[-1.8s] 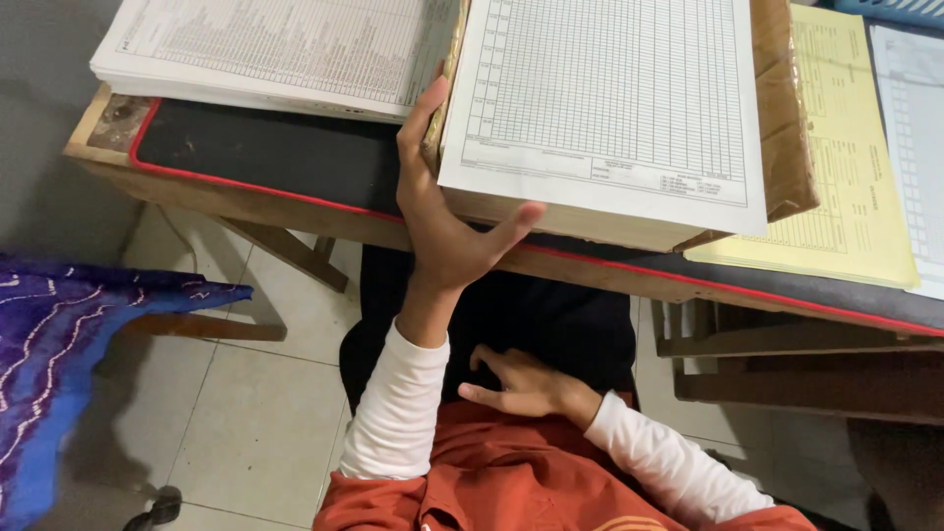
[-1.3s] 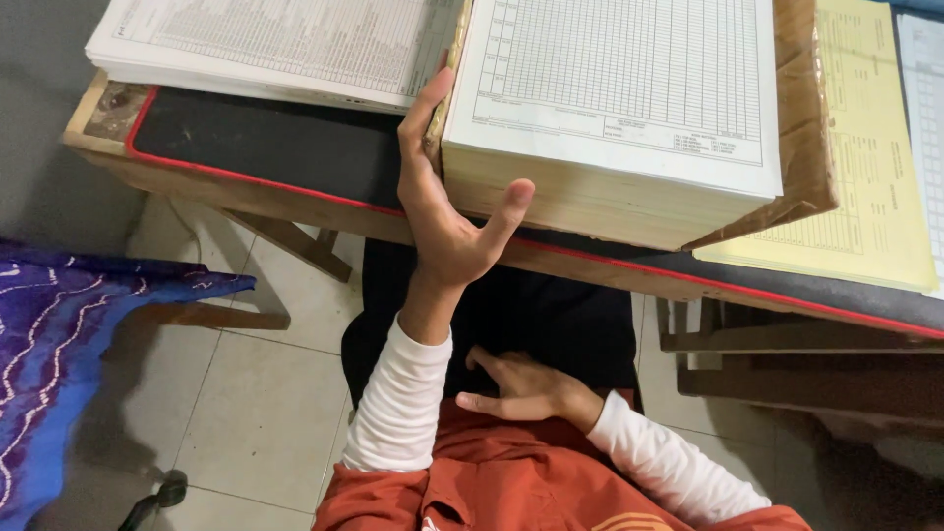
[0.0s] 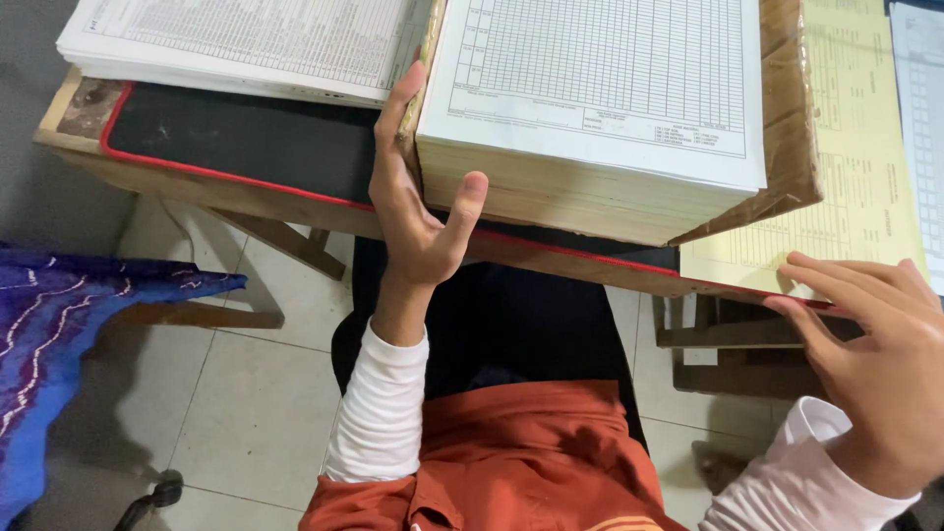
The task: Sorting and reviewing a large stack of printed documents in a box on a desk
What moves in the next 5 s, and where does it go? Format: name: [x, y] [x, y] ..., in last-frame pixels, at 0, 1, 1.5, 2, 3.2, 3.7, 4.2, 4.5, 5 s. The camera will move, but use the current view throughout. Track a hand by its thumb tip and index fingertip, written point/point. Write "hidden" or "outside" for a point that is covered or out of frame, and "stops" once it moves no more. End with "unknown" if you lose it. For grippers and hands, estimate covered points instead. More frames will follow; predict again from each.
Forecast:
yellow printed form: [853, 162] [847, 166] [826, 133] [789, 75] [601, 66] [601, 66] [601, 66] [601, 66] hidden
white checklist form: [251, 37] [251, 37] [251, 37] [251, 37] [251, 37] [267, 40] [196, 76] [565, 64] [653, 85]
left hand: [478, 173]/[413, 78] [476, 171]/[412, 77] [470, 170]/[412, 73] [474, 176]/[424, 76] [449, 142]/[427, 77] [374, 124]/[392, 55] [252, 119]/[269, 98] [492, 180]/[496, 176] [479, 196]/[501, 187]
right hand: [771, 291]/[782, 274] [835, 287]/[824, 282] unknown

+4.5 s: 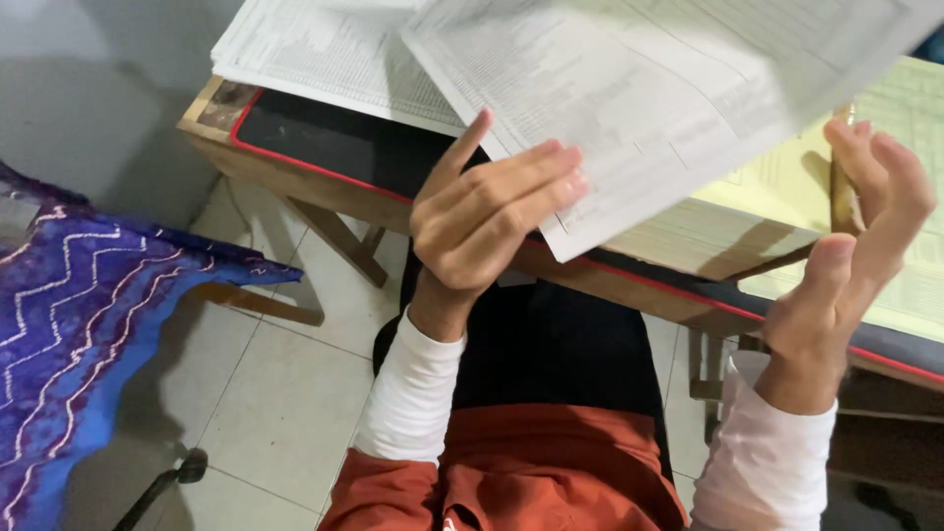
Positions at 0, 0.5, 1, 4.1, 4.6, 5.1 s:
white checklist form: [649, 96] [723, 122] [702, 78] stops
left hand: [571, 188]/[576, 185] [558, 201]/[574, 197] [550, 172]/[512, 76] [559, 174]/[535, 96] stops
right hand: [842, 236]/[870, 146] [876, 315]/outside [797, 260]/outside unknown

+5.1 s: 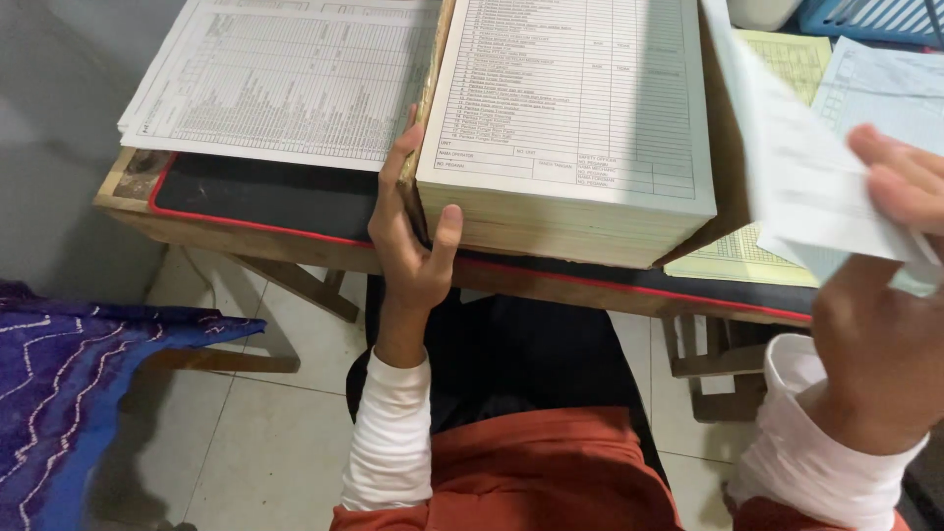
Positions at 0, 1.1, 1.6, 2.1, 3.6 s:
pale blue grid form: [804, 162] [570, 132] stops
large yellow table form: [737, 254] [737, 254] [737, 254] [737, 254] [780, 170]
pale blue grid form: [885, 96] [885, 96] [819, 174] [851, 187] [851, 187]
left hand: [452, 203]/[416, 130] [432, 200]/[396, 134] [438, 189]/[407, 128] [450, 204]/[406, 129] [463, 198]/[443, 144]
right hand: [890, 206]/[877, 186] [690, 199]/[730, 102] [793, 289]/[820, 237] unknown

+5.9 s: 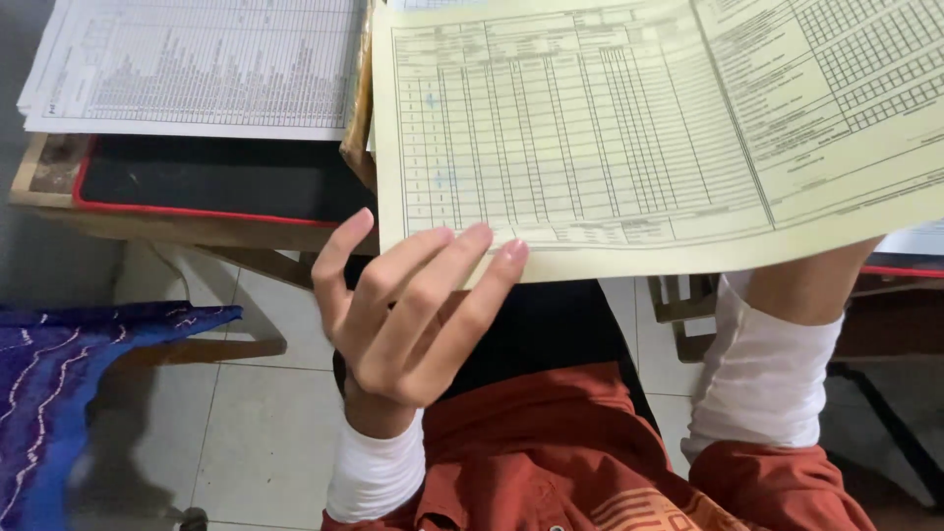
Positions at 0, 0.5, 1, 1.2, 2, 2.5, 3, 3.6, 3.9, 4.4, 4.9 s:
large yellow table form: [664, 133] [591, 175] [640, 145] [660, 138] [666, 143] [573, 117] [534, 75] stops
white checklist form: [199, 62] [199, 62] [199, 62] [199, 62] [199, 62] [199, 62] [199, 62] [199, 62] [199, 62] [199, 62] [221, 75]
left hand: [503, 231]/[514, 252] [633, 329]/[636, 323] [553, 279]/[557, 294] [497, 245]/[492, 262] [586, 289]/[600, 281] [447, 231]/[423, 185] [410, 187]/[313, 84] [402, 159]/[360, 91] [395, 163]/[356, 101] [363, 180]/[364, 101] [309, 140]/[311, 113]
right hand: [938, 194]/outside [774, 175]/[935, 94] [822, 152]/[871, 150] [846, 181]/[884, 219] [667, 351]/[711, 314] [666, 360]/[738, 318] [651, 180]/[717, 106] [620, 178]/[695, 104] [632, 169]/[686, 127] [631, 169]/[683, 140] [636, 168]/[682, 131]

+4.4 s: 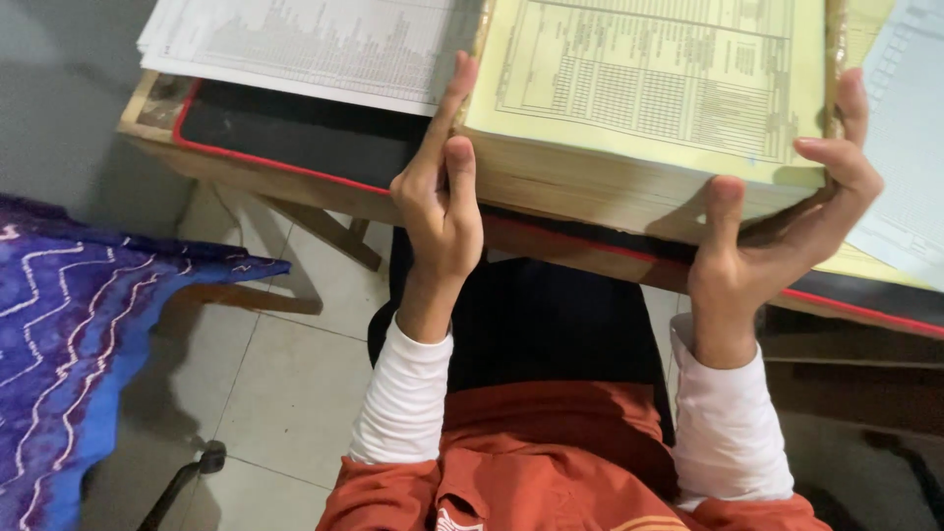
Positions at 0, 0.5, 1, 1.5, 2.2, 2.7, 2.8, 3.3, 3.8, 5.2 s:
white checklist form: [302, 44] [326, 33] [323, 47] [483, 59] [623, 150] [642, 114] [650, 113] [650, 88] stops
left hand: [456, 148]/[467, 72] [396, 108]/[405, 81] [352, 115]/[383, 94] [469, 144]/[466, 131] [520, 249]/[506, 213] [543, 232]/[472, 81] [541, 216]/[487, 88] [541, 150]/[457, 65] [512, 138]/[474, 66] [478, 165]/[452, 99]
right hand: [735, 177]/[797, 155] [733, 180]/[791, 148] [733, 180]/[787, 148] [725, 187]/[794, 160] [728, 242]/[795, 210] [739, 195]/[783, 178] [779, 204]/[840, 160] [779, 203]/[898, 140] [737, 190]/[838, 139] [763, 198]/[824, 150]

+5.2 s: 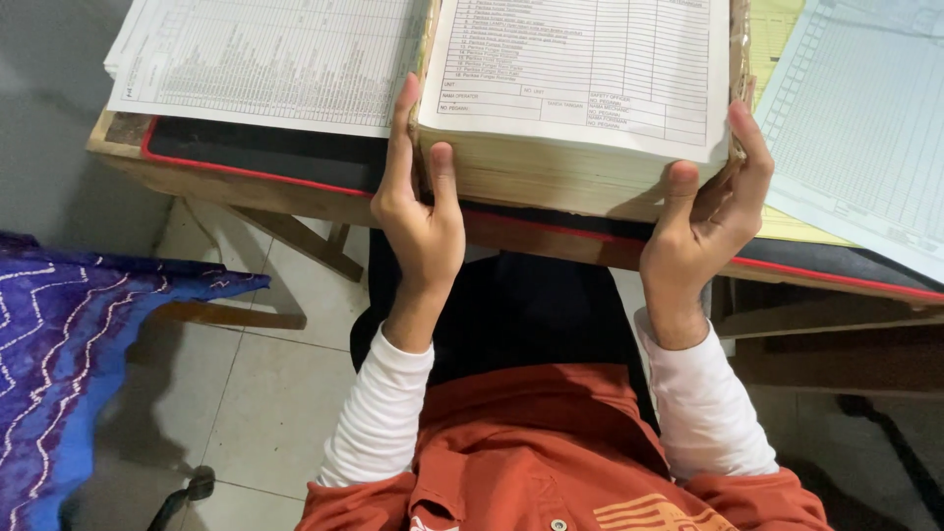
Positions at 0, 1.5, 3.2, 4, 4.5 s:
pale blue grid form: [858, 125] [858, 125] [677, 44] outside outside
left hand: [436, 146]/[408, 88] [354, 123]/[377, 66] [405, 122]/[369, 52] [397, 110]/[357, 36] [460, 115]/[428, 49]
right hand: [691, 159]/[740, 112] [791, 253]/[842, 200] [817, 135]/[789, 165] [612, 163]/[652, 73] [651, 131]/[697, 94]

